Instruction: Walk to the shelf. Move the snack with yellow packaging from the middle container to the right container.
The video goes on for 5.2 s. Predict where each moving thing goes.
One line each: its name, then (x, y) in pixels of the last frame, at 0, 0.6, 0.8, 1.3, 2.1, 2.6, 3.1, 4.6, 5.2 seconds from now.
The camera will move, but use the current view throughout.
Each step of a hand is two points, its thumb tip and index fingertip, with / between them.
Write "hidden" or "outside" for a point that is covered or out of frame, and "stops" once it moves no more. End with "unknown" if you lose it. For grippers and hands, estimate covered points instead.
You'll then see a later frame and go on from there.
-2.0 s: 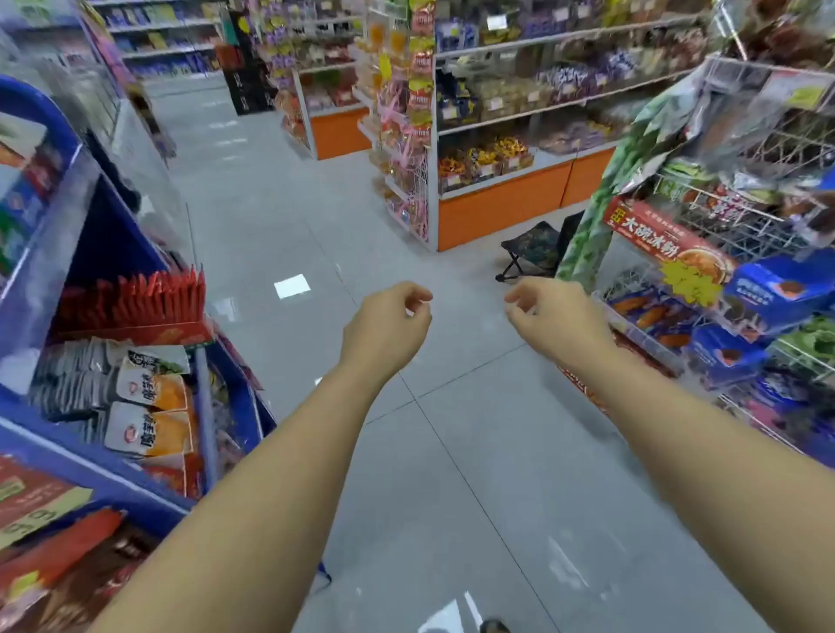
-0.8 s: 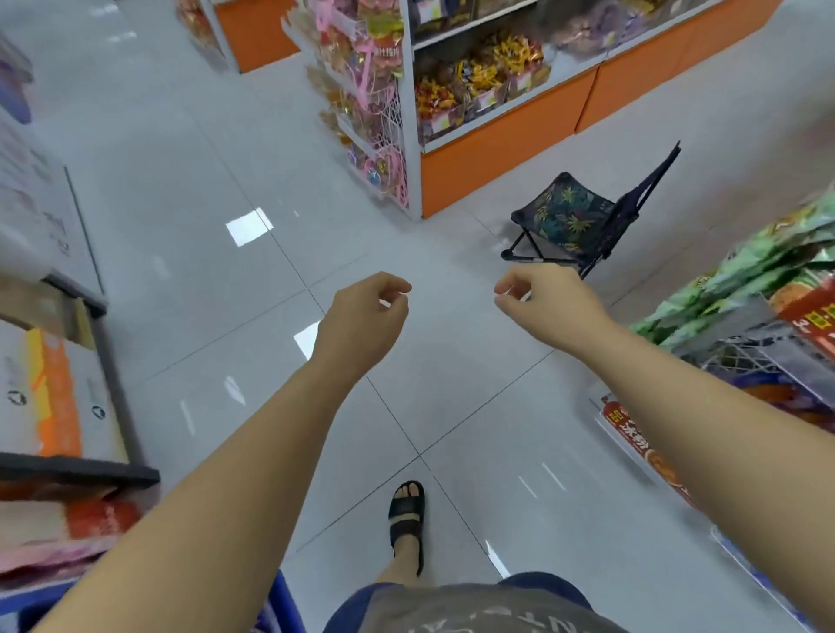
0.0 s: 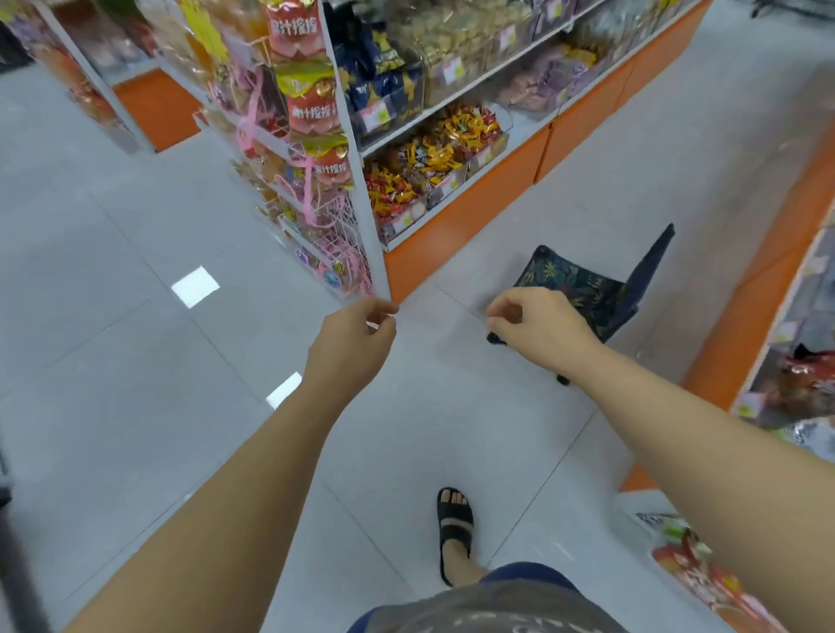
left hand: (388, 314)/(398, 305) (423, 118)/(432, 119) (436, 87)/(445, 89) (507, 42)/(515, 44) (554, 9)/(559, 14) outside/(533, 1) (501, 55)/(500, 58) (444, 156)/(441, 155) (442, 153)/(441, 150)
right hand: (490, 316)/(486, 316) (497, 122)/(493, 120) (500, 95)/(497, 93) (548, 55)/(545, 56) (584, 1)/(581, 3) outside (525, 40)/(520, 48) (454, 144)/(443, 134) (463, 130)/(454, 125)

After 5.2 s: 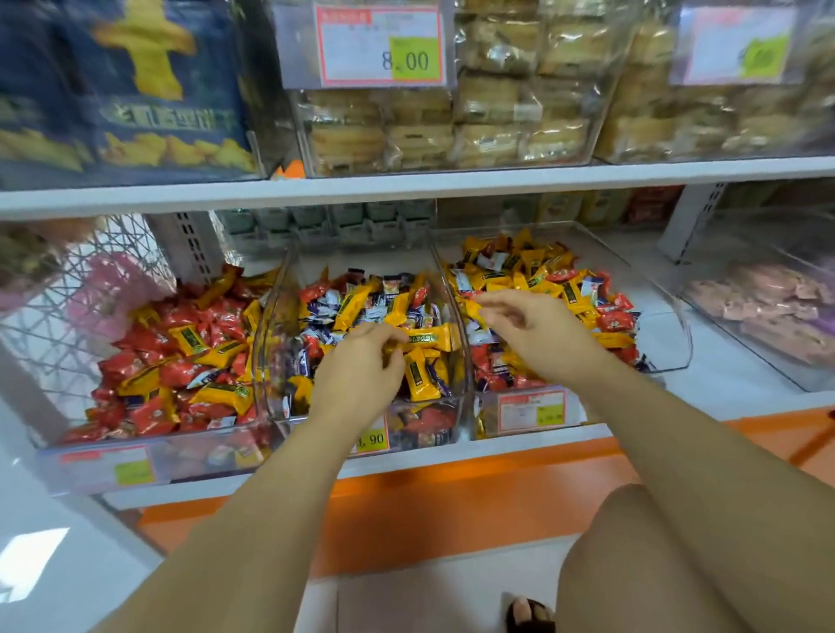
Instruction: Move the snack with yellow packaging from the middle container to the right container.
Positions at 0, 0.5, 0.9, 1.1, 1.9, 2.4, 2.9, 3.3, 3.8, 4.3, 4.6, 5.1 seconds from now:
yellow wrapped snack: (527, 349) (524, 345) (527, 303) (424, 279) (478, 253) (495, 280) (511, 288) stops
white and purple candy: hidden hidden hidden hidden (481, 331) (481, 331) (479, 333) (491, 292) (540, 263) (402, 268) hidden hidden
left hand: (399, 343)/(408, 334) (437, 327)/(442, 314) (413, 321)/(424, 309) (382, 310)/(397, 297) (395, 325)/(404, 301) (396, 332)/(403, 294) (405, 330)/(404, 286) (420, 324)/(431, 295) (470, 271)/(469, 239) (387, 301)/(387, 262) (393, 318)/(397, 286) (425, 316)/(436, 290)
right hand: (484, 311)/(471, 289) (515, 367)/(507, 311) (512, 308)/(503, 271) (420, 290)/(410, 247) (469, 260)/(466, 232) (497, 286)/(491, 263) (477, 335)/(464, 318) (501, 299)/(497, 296) (546, 276)/(545, 274) (420, 282)/(407, 265) (483, 318)/(470, 317) (514, 343)/(515, 328)

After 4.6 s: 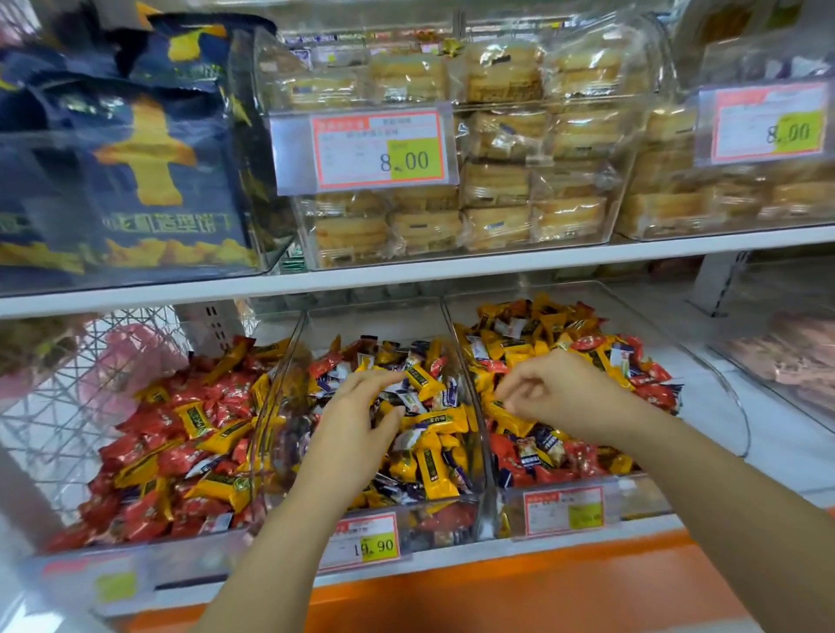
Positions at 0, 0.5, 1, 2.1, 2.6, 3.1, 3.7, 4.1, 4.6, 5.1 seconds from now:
yellow wrapped snack: (437, 422) (437, 422) (437, 422) (437, 422) (437, 422) (438, 424) (434, 433) (459, 376) (557, 353) hidden
white and purple candies: hidden (560, 408) (544, 434) (552, 381) (446, 354) hidden hidden hidden hidden hidden
yellow wrapped snack: (433, 467) (433, 467) (433, 467) (433, 467) (433, 467) (433, 467) (381, 456) (392, 448) (436, 356) (540, 350)
left hand: (403, 403)/(407, 366) (438, 401)/(449, 372) (437, 407)/(451, 381) (423, 406)/(441, 384) (371, 382)/(383, 359) (398, 448)/(405, 413) (400, 474)/(407, 439) (401, 457)/(411, 440) (446, 369)/(454, 350) (558, 359)/(564, 341)
right hand: (501, 402)/(487, 401) (538, 428)/(539, 411) (538, 454)/(514, 414) (560, 381)/(542, 374) (447, 344)/(430, 331) (412, 457)/(402, 404) (417, 451)/(397, 411) (430, 400)/(416, 353) (539, 368)/(548, 324) (549, 387)/(549, 339)

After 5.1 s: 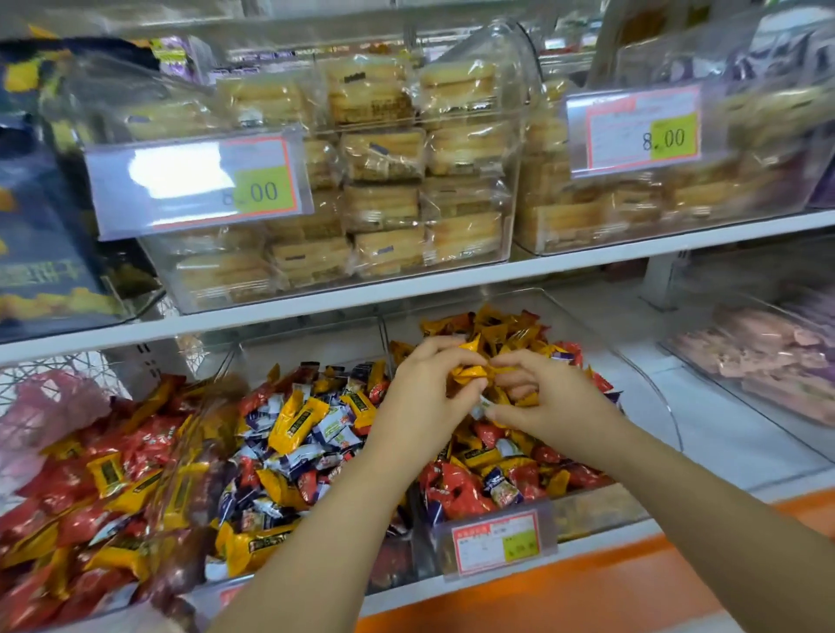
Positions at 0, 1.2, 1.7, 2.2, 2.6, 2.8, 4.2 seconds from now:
red wrapped candy: hidden (425, 389) (432, 384) (380, 379) (332, 414) (239, 431) hidden
left hand: (485, 378)/(491, 359) (349, 398)/(363, 376) (380, 408)/(398, 387) (361, 397)/(361, 360) (304, 423)/(307, 378) (171, 421)/(182, 390) (394, 439)/(412, 418)
right hand: (480, 408)/(480, 356) (463, 429)/(449, 424) (426, 394)/(395, 350) (376, 387)/(344, 350) (329, 420)/(302, 391) (237, 435)/(222, 433) (436, 504)/(400, 445)

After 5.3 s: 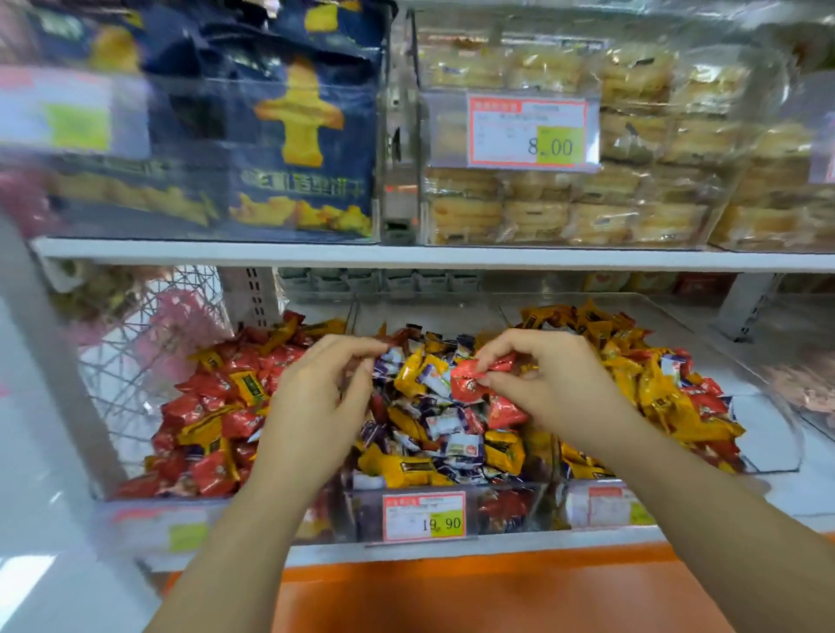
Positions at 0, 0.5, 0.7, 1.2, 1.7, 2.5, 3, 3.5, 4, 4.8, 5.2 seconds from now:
red wrapped candies: (478, 384) (287, 341) hidden hidden hidden hidden hidden hidden hidden hidden hidden
red wrapped candy: hidden hidden hidden hidden (745, 392) (745, 392) (706, 380) (720, 387) (721, 344) (717, 338) (557, 338)
white and purple candy: hidden hidden hidden hidden hidden (708, 413) (708, 413) (708, 413) (710, 421) (739, 399) (584, 361)
left hand: (368, 360)/(391, 345) (241, 354)/(259, 335) (293, 353)/(313, 336) (536, 364)/(554, 361) (715, 381)/(726, 362) (615, 397)/(618, 366) (671, 391)/(687, 362) (694, 405)/(697, 386) (693, 364)/(696, 348) (683, 357)/(684, 343) (534, 352)/(538, 343)
right hand: (475, 376)/(472, 377) (291, 346)/(271, 315) (348, 359)/(323, 342) (595, 376)/(576, 368) (750, 387)/(723, 362) (753, 386)/(726, 362) (752, 379)/(737, 354) (744, 381)/(726, 354) (723, 427)/(695, 384) (738, 391)/(728, 379) (575, 371)/(586, 367)

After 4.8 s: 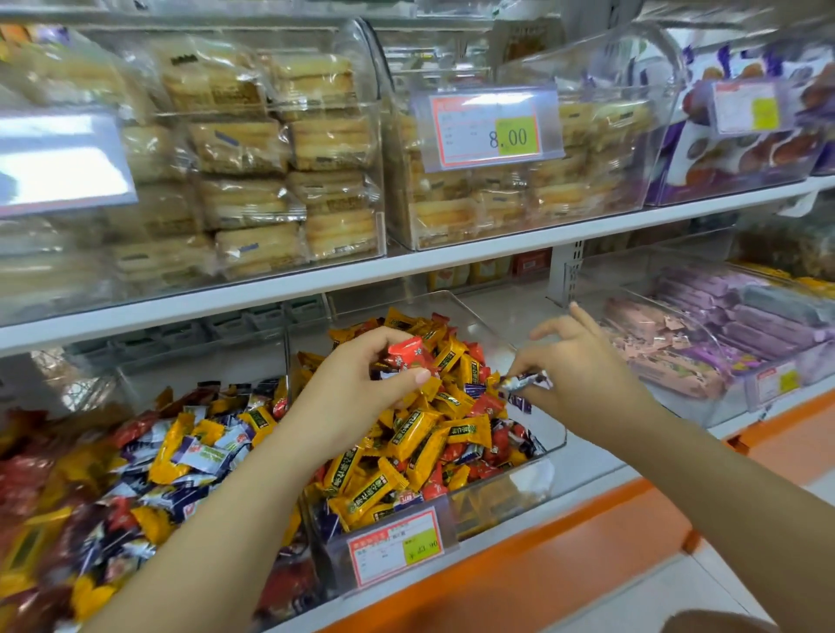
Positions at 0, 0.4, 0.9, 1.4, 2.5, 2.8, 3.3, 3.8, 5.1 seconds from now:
red wrapped candy: (407, 354) (142, 424) outside outside hidden hidden hidden hidden hidden
white and purple candy: (524, 384) (332, 397) (69, 487) (103, 454) hidden hidden hidden hidden hidden
yellow wrapped snack: hidden hidden hidden hidden (354, 403) (389, 402) hidden hidden hidden
left hand: (429, 368)/(429, 351) (230, 415)/(229, 405) (31, 471)/(54, 453) outside (304, 389)/(317, 367) (303, 391)/(313, 372) (303, 391)/(313, 371) (285, 393)/(294, 373) (258, 415)/(253, 375)
right hand: (510, 380)/(504, 369) (305, 418)/(308, 413) (29, 510)/(30, 458) (82, 458)/(87, 449) (334, 430)/(324, 378) (366, 440)/(359, 415) (341, 378)/(330, 353) (344, 364)/(336, 354) (250, 416)/(233, 385)

